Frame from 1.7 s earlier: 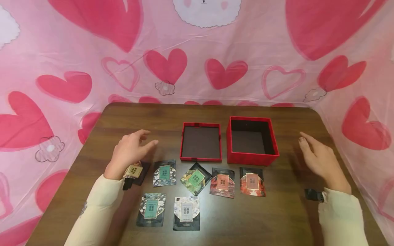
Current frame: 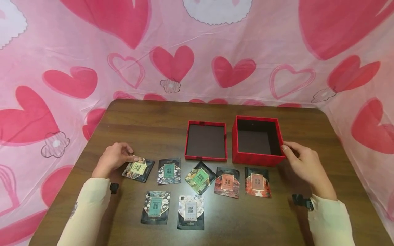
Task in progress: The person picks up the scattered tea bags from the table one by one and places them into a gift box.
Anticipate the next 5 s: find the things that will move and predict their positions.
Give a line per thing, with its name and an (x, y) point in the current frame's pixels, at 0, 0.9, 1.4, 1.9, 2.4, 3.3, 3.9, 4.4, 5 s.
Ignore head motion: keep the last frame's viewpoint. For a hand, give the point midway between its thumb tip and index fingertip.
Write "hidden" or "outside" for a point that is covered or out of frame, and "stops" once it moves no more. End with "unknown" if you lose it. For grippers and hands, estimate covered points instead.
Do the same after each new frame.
yellow-label tea packet: (139, 169) (140, 169) (139, 167) (137, 164) (145, 156) (171, 140) (188, 138) (198, 134) (212, 132)
left hand: (133, 158) (132, 163) (130, 156) (129, 156) (137, 149) (162, 132) (179, 130) (188, 127) (200, 125)

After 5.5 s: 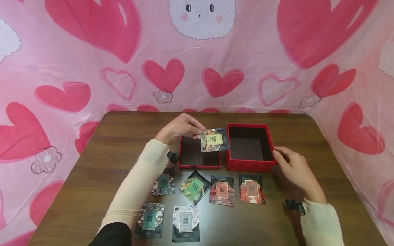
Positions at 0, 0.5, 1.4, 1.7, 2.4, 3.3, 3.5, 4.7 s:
yellow-label tea packet: (214, 140) (227, 140) (248, 138) (249, 138) (241, 154) stops
left hand: (204, 132) (217, 132) (236, 131) (236, 131) (233, 129) (214, 137) (209, 139) (183, 148)

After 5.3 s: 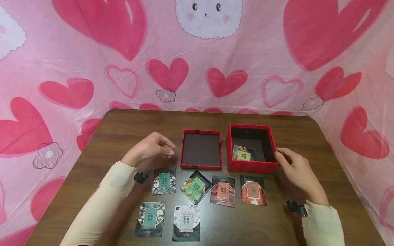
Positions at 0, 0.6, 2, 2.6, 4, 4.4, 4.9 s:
teal-label tea packet: (164, 180) (164, 180) (166, 179) (162, 179) (177, 162) (181, 157) (190, 153)
left hand: (173, 153) (161, 163) (155, 174) (153, 170) (166, 152) (171, 148) (178, 142)

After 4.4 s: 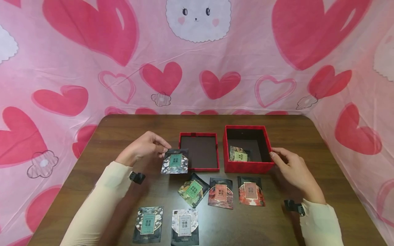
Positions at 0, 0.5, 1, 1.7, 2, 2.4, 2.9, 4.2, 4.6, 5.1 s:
teal-label tea packet: (175, 161) (183, 155) (192, 149) (204, 145) (210, 141) (216, 139) (224, 139) (245, 140) (245, 157) (245, 157)
left hand: (167, 151) (173, 145) (182, 139) (193, 134) (200, 131) (205, 129) (215, 128) (235, 129) (231, 132) (225, 136)

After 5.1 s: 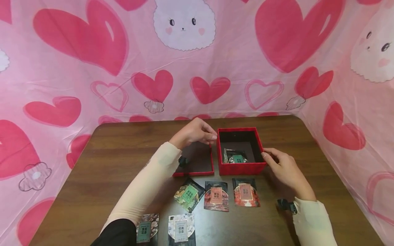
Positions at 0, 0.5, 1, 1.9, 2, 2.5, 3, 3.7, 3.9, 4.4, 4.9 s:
left hand: (217, 138) (211, 145) (207, 151) (198, 167) (197, 168) (194, 178) (192, 185) (185, 187) stops

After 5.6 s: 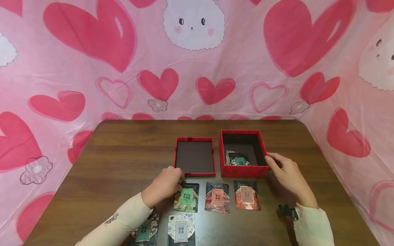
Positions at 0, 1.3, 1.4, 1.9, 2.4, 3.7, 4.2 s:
green-label tea packet: (187, 197) (197, 189) (197, 187) (207, 176) (211, 166) (226, 151) (230, 147)
left hand: (181, 189) (186, 180) (187, 178) (196, 166) (201, 157) (216, 142) (221, 138)

